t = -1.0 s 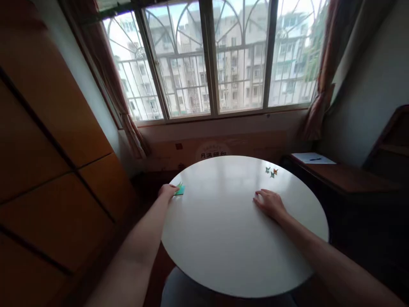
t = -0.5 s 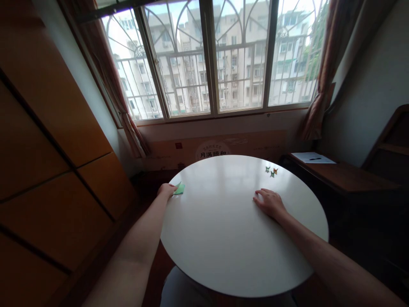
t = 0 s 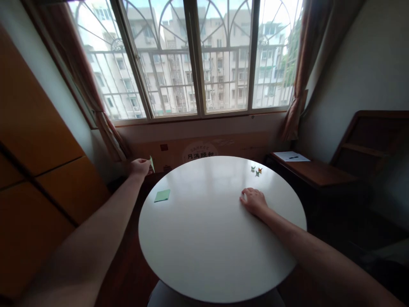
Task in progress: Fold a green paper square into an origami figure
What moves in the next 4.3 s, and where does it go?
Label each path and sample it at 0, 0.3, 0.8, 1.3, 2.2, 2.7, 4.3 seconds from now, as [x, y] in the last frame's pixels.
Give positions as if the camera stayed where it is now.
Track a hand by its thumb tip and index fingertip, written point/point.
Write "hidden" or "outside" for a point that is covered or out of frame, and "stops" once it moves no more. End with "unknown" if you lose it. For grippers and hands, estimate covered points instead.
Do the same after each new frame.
green paper square: [191, 174] [200, 167] [206, 178] [216, 194] [218, 216] stops
right hand: [241, 197]/[242, 192] [226, 187]/[227, 186] [215, 188]/[216, 193] [217, 189]/[219, 190] [225, 191]/[227, 182] [222, 190]/[225, 182] [223, 191]/[224, 187]

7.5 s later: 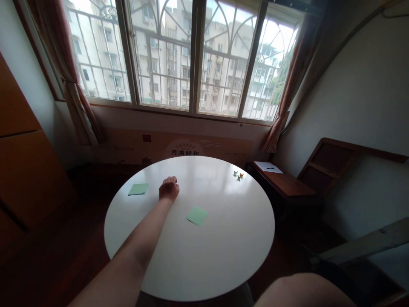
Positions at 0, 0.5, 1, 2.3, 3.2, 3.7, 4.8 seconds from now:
green paper square: [197, 216] [197, 216] [197, 216] [195, 211] [200, 190] [199, 193] [198, 184]

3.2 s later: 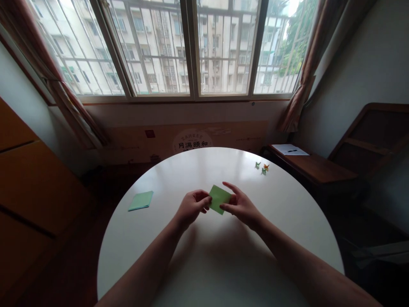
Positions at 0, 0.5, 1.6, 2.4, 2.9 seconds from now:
left hand: [214, 200]/[212, 201] [218, 200]/[215, 204] [210, 190]/[203, 195] [219, 200]/[215, 202] [216, 197]/[215, 200]
right hand: [220, 207]/[221, 186] [219, 205]/[220, 205] [220, 203]/[215, 197] [223, 198]/[221, 201] [227, 192]/[227, 197]

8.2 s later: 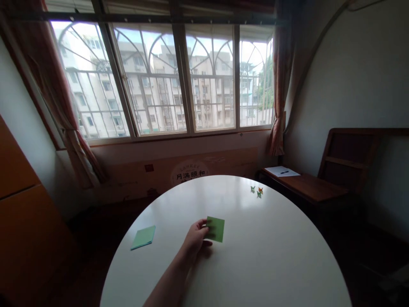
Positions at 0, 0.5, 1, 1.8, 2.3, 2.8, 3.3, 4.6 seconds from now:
green paper square: [215, 229] [215, 225] [216, 224] [217, 227] [219, 223] [220, 227] [221, 221] [231, 228]
left hand: [211, 218]/[212, 218] [212, 219]/[213, 219] [213, 222]/[213, 217] [218, 220]/[216, 214] [222, 225]/[222, 227] [222, 222]/[222, 226] [221, 219]/[221, 220] [230, 230]/[227, 231]

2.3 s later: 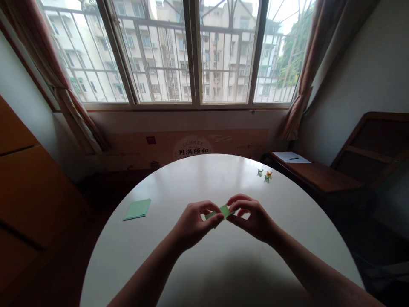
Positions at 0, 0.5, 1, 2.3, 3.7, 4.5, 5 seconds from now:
green paper square: [219, 213] [220, 218] [223, 211] [234, 222] [242, 235] stops
left hand: [224, 216]/[223, 218] [223, 213]/[223, 217] [223, 209]/[222, 209] [233, 225]/[229, 224] [231, 232]/[236, 225] stops
right hand: [226, 220]/[228, 219] [227, 217]/[228, 208] [226, 214]/[224, 213] [231, 213]/[231, 219] [231, 229]/[232, 232] stops

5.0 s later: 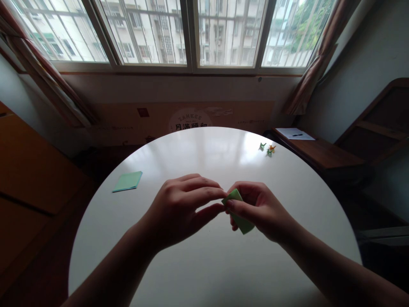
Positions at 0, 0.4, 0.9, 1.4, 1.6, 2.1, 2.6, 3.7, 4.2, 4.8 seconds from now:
green paper square: [238, 211] [239, 211] [240, 207] [239, 205] [236, 206] [234, 208] [231, 204] [226, 206] [204, 175] [222, 192]
left hand: [225, 207]/[231, 199] [225, 207]/[232, 201] [224, 205]/[225, 195] [227, 200]/[226, 202] [227, 200]/[225, 201] [224, 199]/[223, 200] [222, 194]/[221, 196] [220, 191]/[219, 196] [197, 166]/[192, 171] [211, 174]/[214, 185]
right hand: [223, 204]/[225, 208] [223, 206]/[225, 208] [225, 201]/[229, 206] [226, 201]/[227, 204] [227, 197]/[230, 199] [233, 188]/[234, 192] [231, 189]/[232, 192] [223, 198]/[223, 201] [228, 185]/[226, 178] [223, 191]/[224, 192]

